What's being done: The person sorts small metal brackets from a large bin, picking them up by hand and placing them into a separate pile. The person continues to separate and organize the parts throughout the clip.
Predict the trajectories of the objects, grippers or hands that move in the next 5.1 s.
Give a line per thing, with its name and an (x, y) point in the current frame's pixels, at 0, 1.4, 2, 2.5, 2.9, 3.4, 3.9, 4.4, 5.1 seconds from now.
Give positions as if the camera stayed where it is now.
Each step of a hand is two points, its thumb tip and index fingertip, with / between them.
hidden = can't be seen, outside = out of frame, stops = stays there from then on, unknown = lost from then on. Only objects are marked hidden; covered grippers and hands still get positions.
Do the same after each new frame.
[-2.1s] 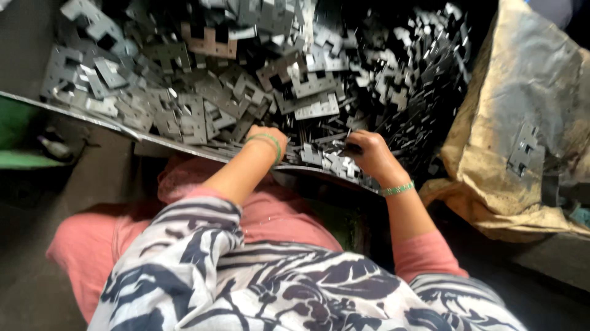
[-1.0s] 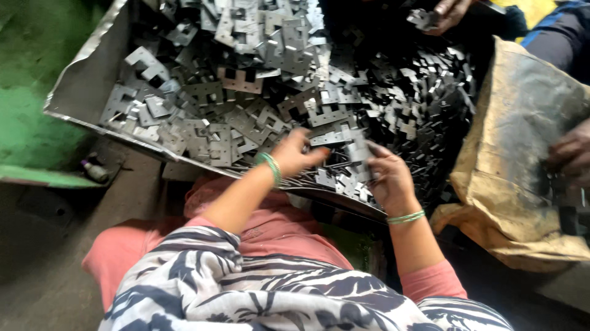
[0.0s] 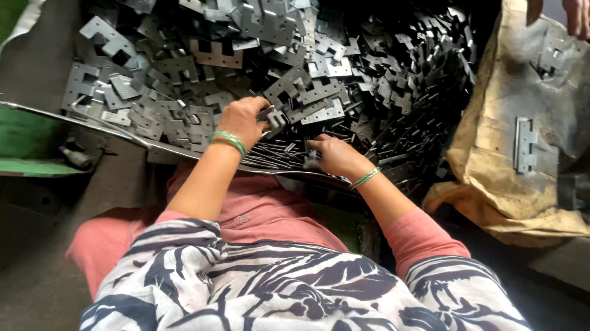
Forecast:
notched steel hinge leaf: (272, 120) (310, 148) (298, 123) (554, 114) (518, 127) (518, 127) (518, 127) hidden hidden
notched steel hinge leaf: (313, 158) (370, 163) (311, 148) (560, 117) (528, 134) (528, 134) (528, 134) hidden hidden
notched steel hinge leaf: hidden hidden hidden hidden (265, 107) (288, 109) (287, 117) (285, 138) (564, 126)
notched steel hinge leaf: hidden hidden hidden hidden hidden (330, 156) (350, 126) (293, 147) (566, 136)
left hand: (262, 119)/(263, 102) (316, 154)/(312, 144) (310, 119)/(325, 131) (227, 118)/(219, 93) (260, 106)/(264, 102) (286, 115)/(288, 111) (292, 126)/(291, 121) (275, 111)/(302, 119) (253, 118)/(248, 99)
right hand: (309, 165)/(309, 143) (371, 166)/(368, 153) (321, 160)/(316, 128) (537, 140)/(568, 116) (402, 136)/(385, 114) (347, 156)/(317, 145) (372, 119)/(357, 104) (298, 154)/(294, 123) (545, 140)/(569, 109)

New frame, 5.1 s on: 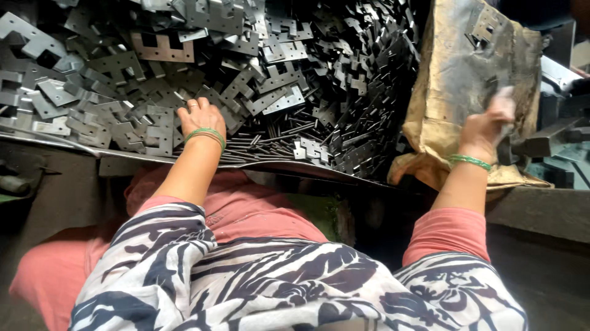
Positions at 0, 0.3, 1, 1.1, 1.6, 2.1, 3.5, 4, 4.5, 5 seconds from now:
notched steel hinge leaf: (502, 103) (463, 112) (463, 112) (463, 112) (463, 112) hidden hidden hidden hidden hidden
notched steel hinge leaf: (505, 112) (474, 118) (474, 118) (474, 118) (474, 118) hidden hidden hidden hidden hidden
notched steel hinge leaf: hidden (233, 120) (209, 126) (235, 120) (209, 121) (167, 134) (234, 149) (504, 90) (461, 105) (461, 105)
notched steel hinge leaf: hidden hidden (341, 128) (357, 113) hidden hidden hidden hidden hidden hidden
notched steel hinge leaf: hidden hidden hidden hidden hidden hidden (243, 159) (506, 98) (470, 112) (470, 112)
notched steel hinge leaf: hidden hidden hidden hidden hidden hidden hidden hidden (242, 110) (209, 106)
left hand: (214, 128)/(205, 109) (224, 132)/(227, 118) (213, 84)/(225, 74) (244, 109)/(248, 98) (222, 124)/(217, 109) (185, 106)/(191, 102) (246, 120)/(273, 131) (218, 115)/(210, 94) (239, 96)/(237, 92) (218, 111)/(215, 86)
right hand: (490, 118)/(506, 86) (389, 118)/(375, 104) (355, 115)/(355, 108) (370, 99)/(368, 93) (280, 147)/(269, 144) (279, 155)/(267, 150) (274, 159)/(260, 138) (493, 109)/(513, 89) (318, 147)/(293, 138) (324, 113)/(321, 98)

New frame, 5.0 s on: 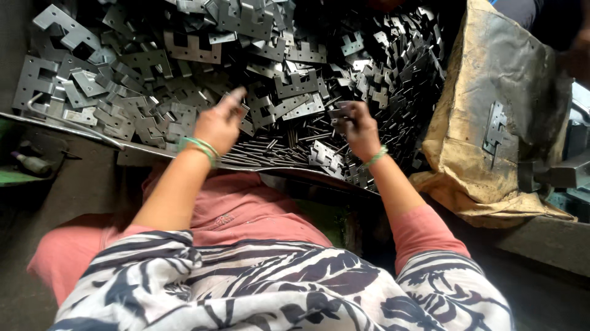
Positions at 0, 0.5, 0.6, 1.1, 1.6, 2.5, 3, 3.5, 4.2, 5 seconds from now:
notched steel hinge leaf: (236, 106) (222, 113) (226, 125) (293, 116) (531, 104) hidden hidden hidden hidden hidden
notched steel hinge leaf: (343, 116) (317, 130) (322, 129) (303, 121) (534, 111) hidden hidden hidden hidden hidden
notched steel hinge leaf: hidden hidden hidden hidden (330, 155) (323, 153) (343, 135) (321, 130) hidden hidden
notched steel hinge leaf: hidden hidden hidden hidden hidden hidden hidden hidden (213, 111) (529, 104)
notched steel hinge leaf: hidden hidden hidden hidden hidden hidden hidden (380, 116) (299, 109) (532, 111)
left hand: (244, 112)/(244, 87) (238, 104)/(238, 102) (225, 99)/(239, 104) (278, 104)/(295, 112) (271, 127)/(270, 122) (235, 142)/(237, 138) (233, 155)/(234, 152) (234, 156)/(236, 152) (234, 97)/(238, 97) (256, 125)/(234, 96)
right hand: (345, 124)/(345, 109) (323, 138)/(317, 119) (320, 133)/(318, 112) (308, 127)/(305, 106) (521, 123)/(532, 103) (329, 168)/(316, 137) (349, 137)/(355, 114) (385, 118)/(394, 111) (309, 123)/(306, 105) (517, 117)/(531, 101)

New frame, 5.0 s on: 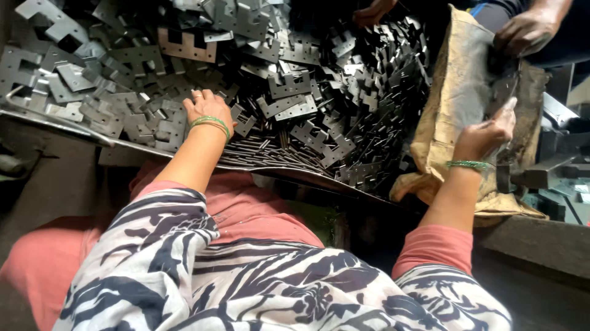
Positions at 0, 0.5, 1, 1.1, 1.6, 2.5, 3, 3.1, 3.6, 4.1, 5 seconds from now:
notched steel hinge leaf: (502, 103) (466, 133) (466, 133) (466, 133) hidden hidden hidden hidden hidden hidden hidden
notched steel hinge leaf: (505, 110) (478, 142) (478, 142) (478, 142) hidden hidden hidden hidden hidden hidden hidden
notched steel hinge leaf: hidden (267, 129) (239, 102) (248, 116) (256, 112) (480, 88) (468, 118) (468, 118) (468, 118) hidden hidden
notched steel hinge leaf: (310, 135) (300, 138) (309, 130) (314, 127) (333, 135) (484, 95) (478, 125) (478, 125) (478, 125) hidden hidden
notched steel hinge leaf: hidden hidden hidden hidden hidden hidden (178, 105) (178, 102) (184, 87) (225, 122) (281, 119)
notched steel hinge leaf: hidden hidden hidden hidden hidden (326, 143) (326, 143) (326, 143) (324, 148) (303, 142) (290, 135)
left hand: (234, 125)/(210, 95) (262, 137)/(261, 126) (243, 107)/(239, 100) (238, 125)/(240, 119) (249, 119)/(247, 113) (163, 101)/(154, 82) (178, 128)/(165, 92) (190, 124)/(179, 100) (156, 52)/(167, 51) (219, 129)/(227, 114) (281, 120)/(280, 115)
right hand: (491, 116)/(504, 100) (306, 143)/(308, 121) (305, 132)/(309, 126) (311, 129)/(313, 123) (338, 130)/(332, 122) (467, 105)/(484, 75) (344, 138)/(332, 120) (342, 145)/(322, 124) (342, 149)/(335, 142) (321, 143)/(302, 129) (304, 136)/(301, 113)

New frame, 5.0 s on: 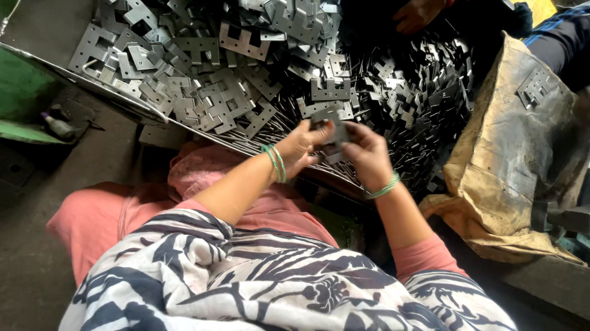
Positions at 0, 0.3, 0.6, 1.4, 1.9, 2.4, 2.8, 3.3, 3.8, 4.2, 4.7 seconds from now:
notched steel hinge leaf: (324, 124) (543, 144) (513, 155) (508, 166) hidden hidden hidden hidden hidden hidden hidden
notched steel hinge leaf: (336, 138) (546, 151) (517, 161) (517, 174) hidden hidden hidden hidden hidden hidden hidden
notched steel hinge leaf: hidden hidden hidden (251, 103) (255, 108) (251, 70) (221, 83) (332, 117) (524, 159) (507, 166) hidden
notched steel hinge leaf: hidden hidden hidden hidden (341, 148) (342, 150) (356, 133) (348, 125) (526, 166) (520, 175) hidden
notched steel hinge leaf: hidden hidden hidden hidden hidden hidden hidden hidden hidden (290, 118) (249, 101)
left hand: (325, 126)/(321, 122) (241, 111)/(246, 101) (235, 132)/(236, 101) (246, 103)/(248, 93) (252, 120)/(254, 111) (236, 86)/(232, 68) (240, 102)/(247, 67) (322, 137)/(313, 119) (249, 118)/(248, 114) (287, 119)/(284, 119) (248, 111)/(243, 104)
right hand: (343, 144)/(343, 123) (523, 149)/(543, 126) (495, 153)/(507, 131) (352, 139)/(359, 129) (360, 158)/(350, 136) (359, 159)/(343, 140) (349, 144)/(349, 130) (360, 138)/(360, 119) (516, 171)/(532, 159) (353, 140)/(361, 132) (371, 137)/(374, 130)

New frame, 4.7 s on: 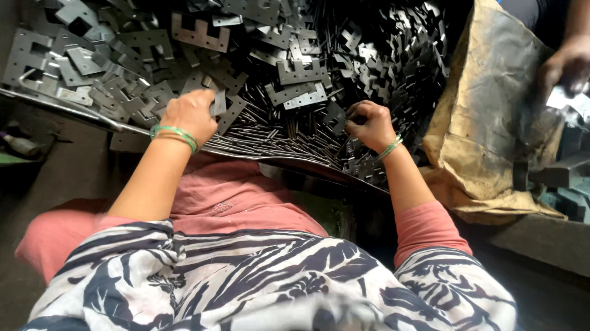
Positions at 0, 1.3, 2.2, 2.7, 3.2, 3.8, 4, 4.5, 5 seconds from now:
notched steel hinge leaf: (216, 99) (216, 111) (290, 112) (517, 120) (496, 123) (496, 123) hidden hidden hidden
notched steel hinge leaf: (337, 117) (338, 108) (300, 114) (519, 128) (506, 129) (506, 129) hidden hidden hidden
notched steel hinge leaf: hidden hidden hidden hidden hidden (215, 79) (259, 94) (254, 98) (200, 94)
notched steel hinge leaf: hidden hidden hidden hidden hidden hidden (325, 127) (324, 143) (339, 126)
left hand: (217, 109)/(211, 101) (238, 98)/(241, 90) (309, 123)/(305, 112) (253, 97)/(249, 80) (270, 126)/(267, 115) (214, 51)/(223, 47) (263, 100)/(253, 94) (248, 113)/(243, 108) (196, 71)/(207, 70)
right hand: (350, 124)/(353, 116) (331, 110)/(332, 96) (315, 140)/(310, 109) (503, 141)/(524, 117) (343, 98)/(353, 65) (350, 106)/(347, 97) (338, 134)/(338, 122) (326, 161)/(328, 145) (344, 132)/(341, 122)

